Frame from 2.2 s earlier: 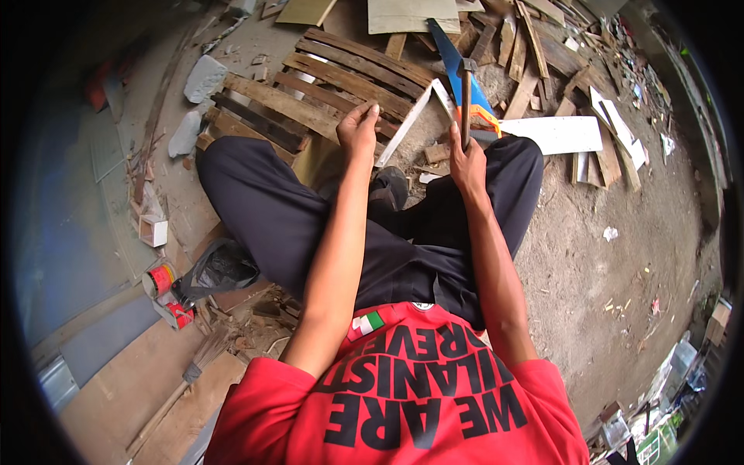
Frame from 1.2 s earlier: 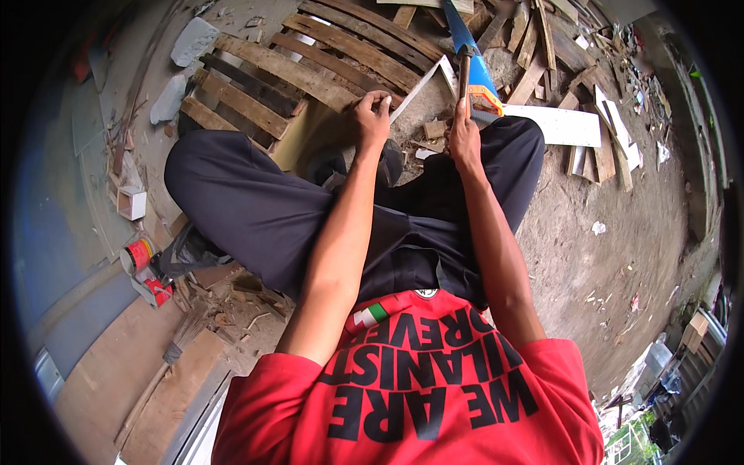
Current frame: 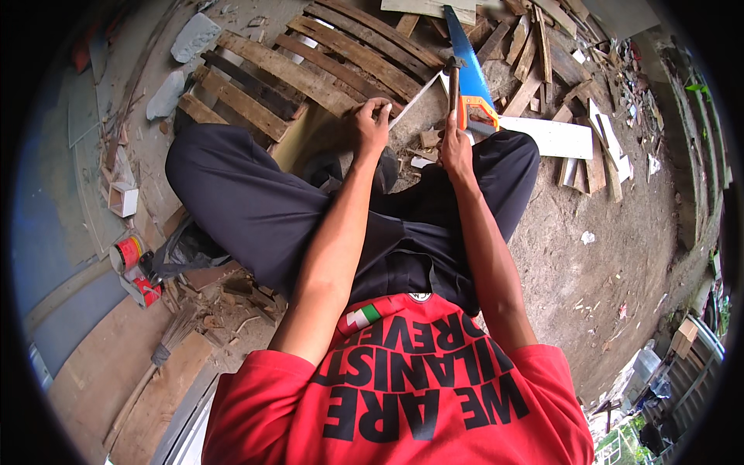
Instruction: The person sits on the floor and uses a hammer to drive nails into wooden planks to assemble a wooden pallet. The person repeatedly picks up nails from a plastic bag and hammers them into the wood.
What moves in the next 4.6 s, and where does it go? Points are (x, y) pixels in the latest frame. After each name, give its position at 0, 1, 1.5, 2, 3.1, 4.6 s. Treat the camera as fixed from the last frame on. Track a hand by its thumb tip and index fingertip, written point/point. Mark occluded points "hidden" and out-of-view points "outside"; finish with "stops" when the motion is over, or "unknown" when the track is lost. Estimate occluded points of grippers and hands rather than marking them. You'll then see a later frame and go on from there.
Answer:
claw hammer with wooden handle: (453, 91) (425, 115) (421, 123) (414, 131) (421, 128) (427, 134)
left hand: (389, 105)/(387, 105) (393, 114)/(390, 108) stops
right hand: (452, 114)/(439, 144) (430, 154)/(425, 179) (427, 162)/(425, 187) (425, 171)/(421, 196) (417, 174)/(420, 189) (436, 162)/(450, 165)

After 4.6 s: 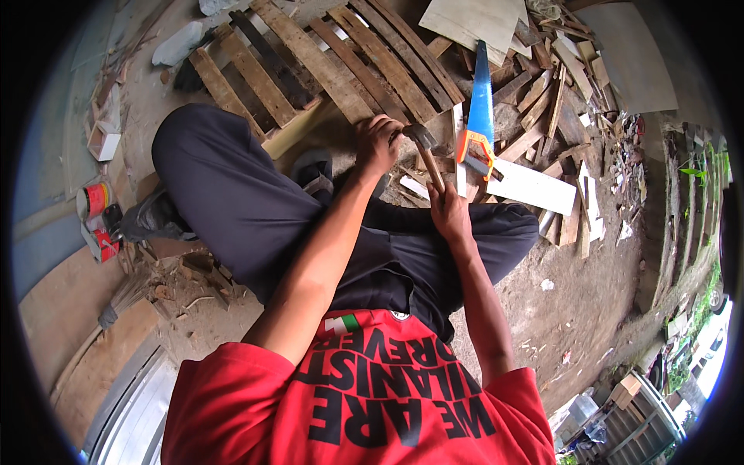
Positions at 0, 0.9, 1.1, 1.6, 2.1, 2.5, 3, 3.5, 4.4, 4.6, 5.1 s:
claw hammer with wooden handle: (429, 159) (442, 160) (433, 160) (427, 159) (440, 161) (428, 159) (438, 158) (434, 160) (426, 161) (434, 156) (448, 148)
left hand: (404, 136)/(402, 127) (406, 134)/(404, 129) (407, 136)/(403, 130) (407, 134)/(404, 128) (407, 136)/(403, 128) (404, 135)/(403, 128) (406, 135)/(405, 127) (386, 94)/(378, 73) (393, 100)/(381, 75) (399, 103)/(381, 72) (406, 149)/(403, 130)
right hand: (430, 188)/(442, 194) (435, 185)/(444, 191) (430, 188)/(441, 192) (428, 189)/(438, 193) (431, 186)/(441, 191) (427, 188)/(437, 194) (430, 186)/(439, 192) (432, 186)/(441, 196) (429, 188)/(438, 198) (434, 182)/(441, 194) (444, 171)/(441, 189)

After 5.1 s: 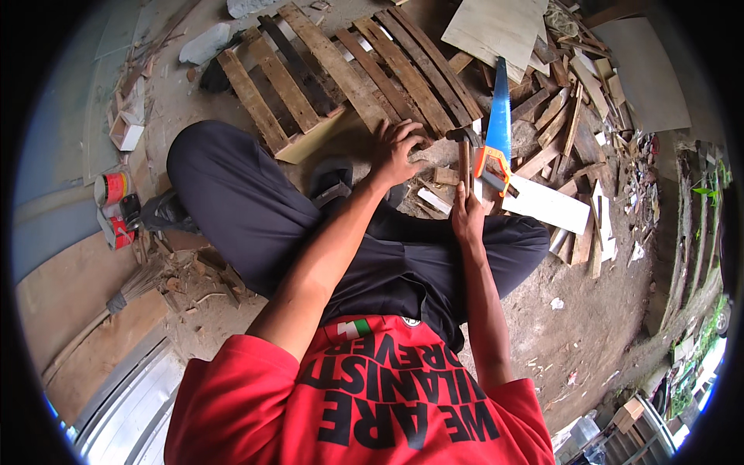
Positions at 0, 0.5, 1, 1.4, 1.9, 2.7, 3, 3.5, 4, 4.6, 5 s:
claw hammer with wooden handle: (465, 162) (449, 165) (454, 170) (459, 171) (444, 169) (450, 169) (443, 170) (448, 173) (471, 160) (450, 166) (499, 154)
left hand: (424, 161)/(422, 142) (419, 154)/(419, 143) (421, 152)/(422, 141) (420, 152)/(421, 143) (421, 152)/(419, 143) (421, 153)/(420, 132) (415, 155)/(417, 121) (408, 157)/(417, 122) stops
right hand: (460, 184)/(457, 202) (448, 191)/(453, 202) (449, 195)/(456, 205) (451, 197)/(457, 204) (446, 197)/(454, 206) (448, 194)/(455, 206) (444, 196)/(452, 206) (447, 200)/(454, 210) (462, 188)/(460, 200) (446, 195)/(452, 207) (483, 184)/(469, 189)

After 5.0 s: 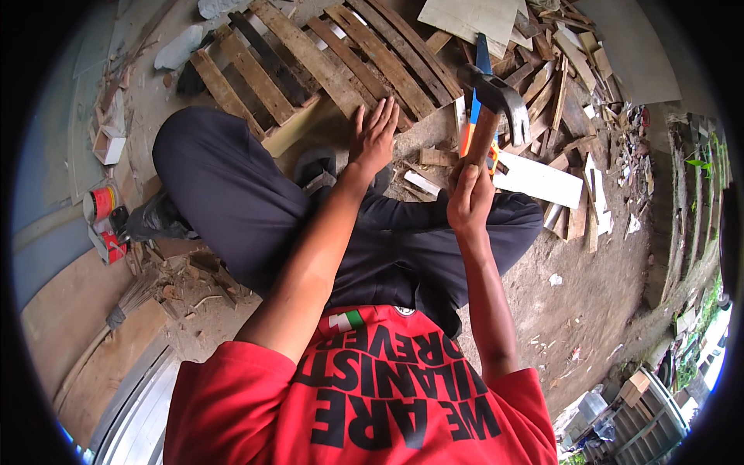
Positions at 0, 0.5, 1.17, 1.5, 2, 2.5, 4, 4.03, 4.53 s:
claw hammer with wooden handle: (482, 131) (431, 149) (453, 142) (444, 143) (429, 152) (448, 150) (455, 137) stops
left hand: (392, 140)/(396, 105) (396, 139)/(395, 106) (396, 136)/(400, 109) (398, 138)/(401, 108) (389, 90)/(350, 68) (387, 90)/(353, 69) (384, 96)/(350, 75) (385, 93)/(351, 73) (388, 88)/(354, 67)
right hand: (467, 163)/(454, 170) (432, 177)/(438, 191) (449, 169)/(442, 187) (444, 169)/(440, 187) (432, 183)/(436, 193) (437, 179)/(439, 186) stops

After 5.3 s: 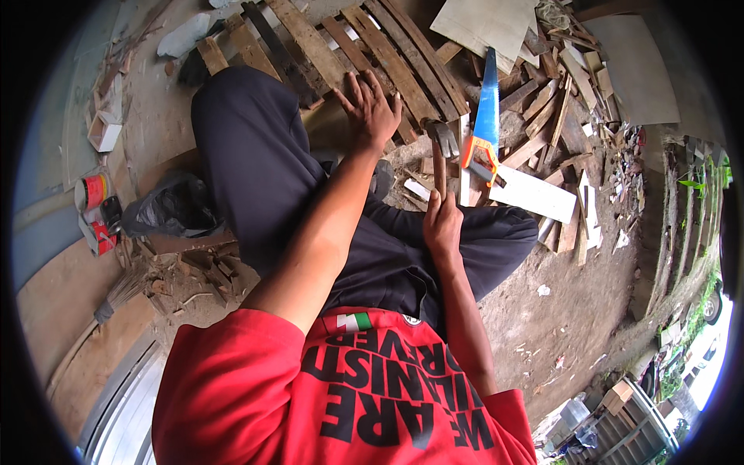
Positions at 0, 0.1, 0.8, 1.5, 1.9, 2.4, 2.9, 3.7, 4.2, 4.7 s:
claw hammer with wooden handle: (439, 162) (422, 172) (422, 163) (422, 163) (416, 162) (316, 158) (264, 116) (228, 144) stops
black plastic bag of nails: (174, 208) (174, 208) (174, 208) (174, 208) (174, 208) (174, 208) (170, 226) (177, 212) (182, 213) (176, 217)
left hand: (397, 94)/(366, 70) (396, 94)/(366, 71) (396, 94)/(367, 70) (384, 98)/(374, 83) (324, 97)/(323, 88) (159, 202)/(159, 194) (202, 206)/(185, 200) (213, 205)/(196, 202) stops
right hand: (430, 191)/(437, 201) (423, 195)/(431, 203) (420, 196)/(430, 204) (419, 189)/(424, 199) (402, 186)/(408, 195) (340, 178)/(347, 160) (296, 143)/(292, 117) (199, 180)/(195, 171) (200, 182)/(203, 172) (192, 184)/(194, 183)

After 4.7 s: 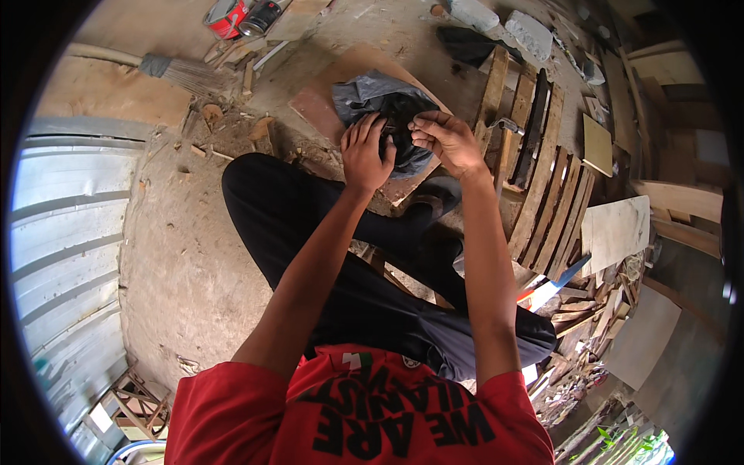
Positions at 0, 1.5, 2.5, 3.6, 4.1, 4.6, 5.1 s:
claw hammer with wooden handle: (503, 157) (507, 164) (526, 247) (474, 222) (469, 222) (441, 196) (430, 193)
small metal nail: (410, 127) (432, 183) (471, 211) (395, 152) (407, 158) stops
left hand: (388, 139)/(383, 119) (430, 187)/(432, 183) (470, 211)/(472, 200) (399, 158)/(401, 142) (400, 171)/(411, 159) (399, 170)/(413, 159) (399, 170)/(407, 161)
right hand: (421, 119)/(414, 117) (484, 191)/(503, 190) (508, 254)/(502, 258) (466, 241)/(471, 247) (462, 240)/(467, 246) (439, 221)/(436, 233) (427, 221)/(428, 232)

